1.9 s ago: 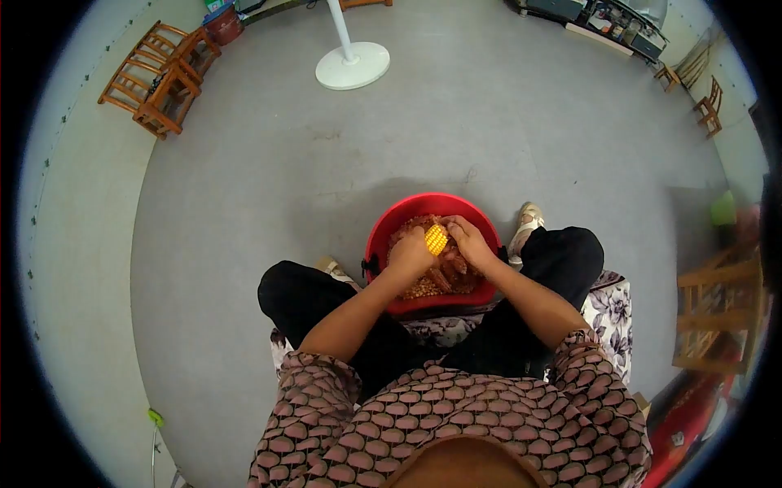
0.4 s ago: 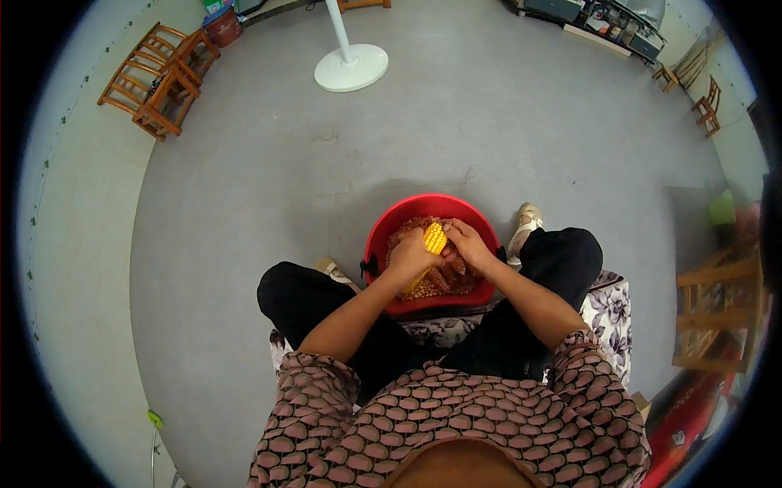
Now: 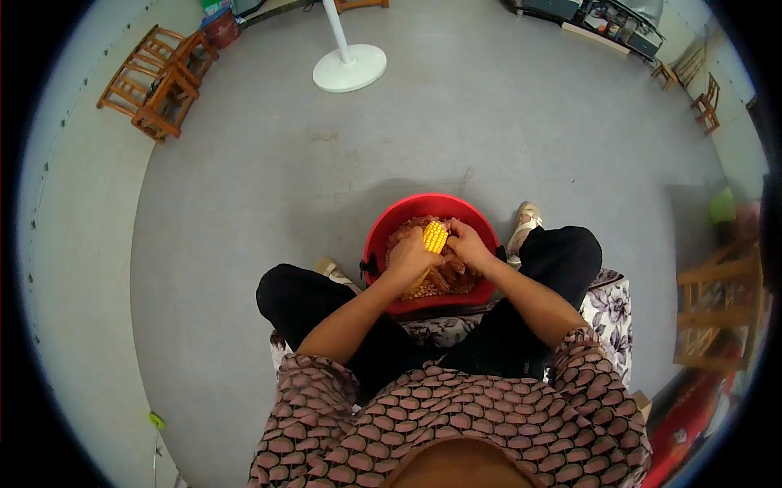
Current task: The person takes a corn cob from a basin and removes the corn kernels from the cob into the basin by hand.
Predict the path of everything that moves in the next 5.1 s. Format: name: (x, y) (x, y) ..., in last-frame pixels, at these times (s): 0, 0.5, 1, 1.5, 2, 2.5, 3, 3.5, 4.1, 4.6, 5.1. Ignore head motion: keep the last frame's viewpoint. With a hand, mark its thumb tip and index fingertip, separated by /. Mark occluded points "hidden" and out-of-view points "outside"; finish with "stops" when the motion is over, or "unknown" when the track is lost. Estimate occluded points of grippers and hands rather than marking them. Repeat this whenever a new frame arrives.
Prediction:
yellow corn cob: (429, 249) (427, 250) (429, 249) (429, 253) (429, 252) (429, 251) (429, 254) (428, 253) (426, 264) stops
left hand: (440, 261)/(421, 239) (440, 262)/(421, 240) (442, 262)/(422, 241) (432, 257)/(420, 242) (425, 253)/(420, 241) (429, 253)/(418, 239) (430, 257)/(420, 242) (435, 263)/(419, 241) (441, 272)/(429, 252) (441, 271)/(439, 261) (443, 265)/(444, 255)

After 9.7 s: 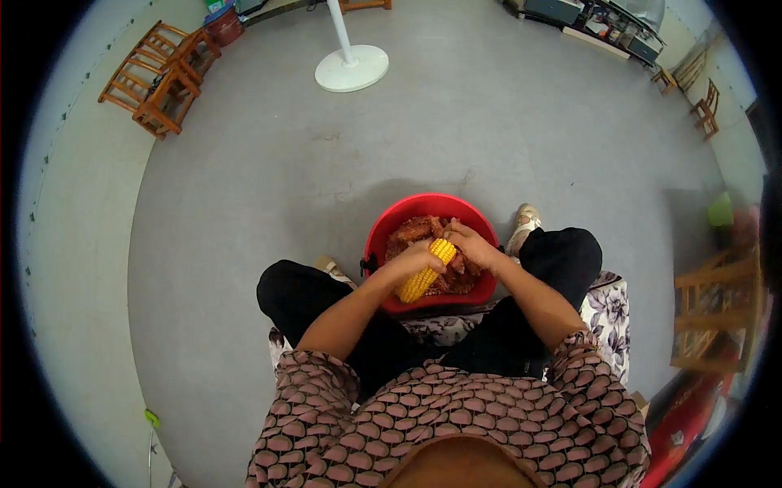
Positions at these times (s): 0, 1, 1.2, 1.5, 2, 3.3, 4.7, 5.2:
left hand: (443, 270)/(448, 258) (441, 266)/(444, 257) (443, 267)/(445, 257) (438, 259)/(440, 254) (440, 263)/(443, 255) (433, 251)/(447, 252) stops

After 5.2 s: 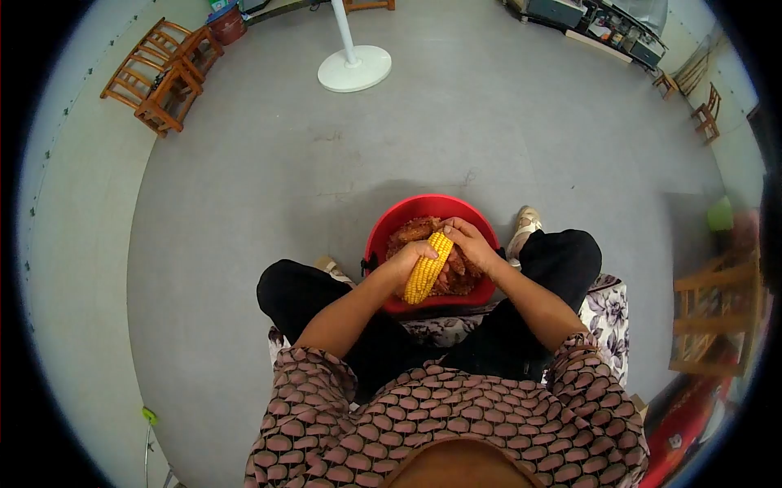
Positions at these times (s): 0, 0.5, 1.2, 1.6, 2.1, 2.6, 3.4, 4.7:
left hand: (433, 254)/(451, 255) (434, 252)/(450, 253) (441, 262)/(450, 259) (442, 261)/(450, 252) (445, 267)/(449, 255) (443, 265)/(443, 250) (442, 265)/(436, 250) (446, 269)/(434, 251)

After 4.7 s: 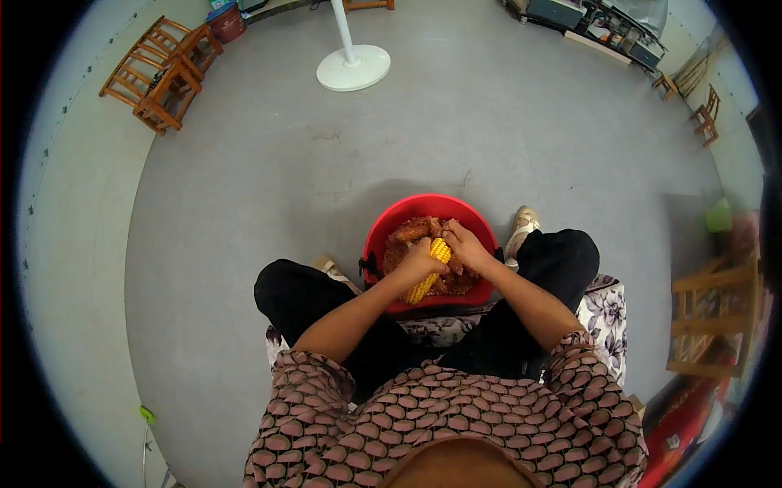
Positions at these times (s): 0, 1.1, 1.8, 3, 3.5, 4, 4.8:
yellow corn cob: (429, 268) (438, 261) (433, 257) (430, 257) (420, 268) (405, 259) (408, 260)
left hand: (444, 269)/(432, 251) (445, 274)/(434, 250) (440, 272)/(429, 248) (440, 274)/(425, 247) (427, 284)/(437, 257) (409, 270)/(424, 249) (419, 258)/(432, 241)
right hand: (443, 234)/(440, 233) (446, 231)/(445, 230) (442, 237)/(439, 231) (447, 240)/(446, 233) (449, 254)/(447, 246) (450, 258)/(446, 246) (437, 233)/(438, 225)

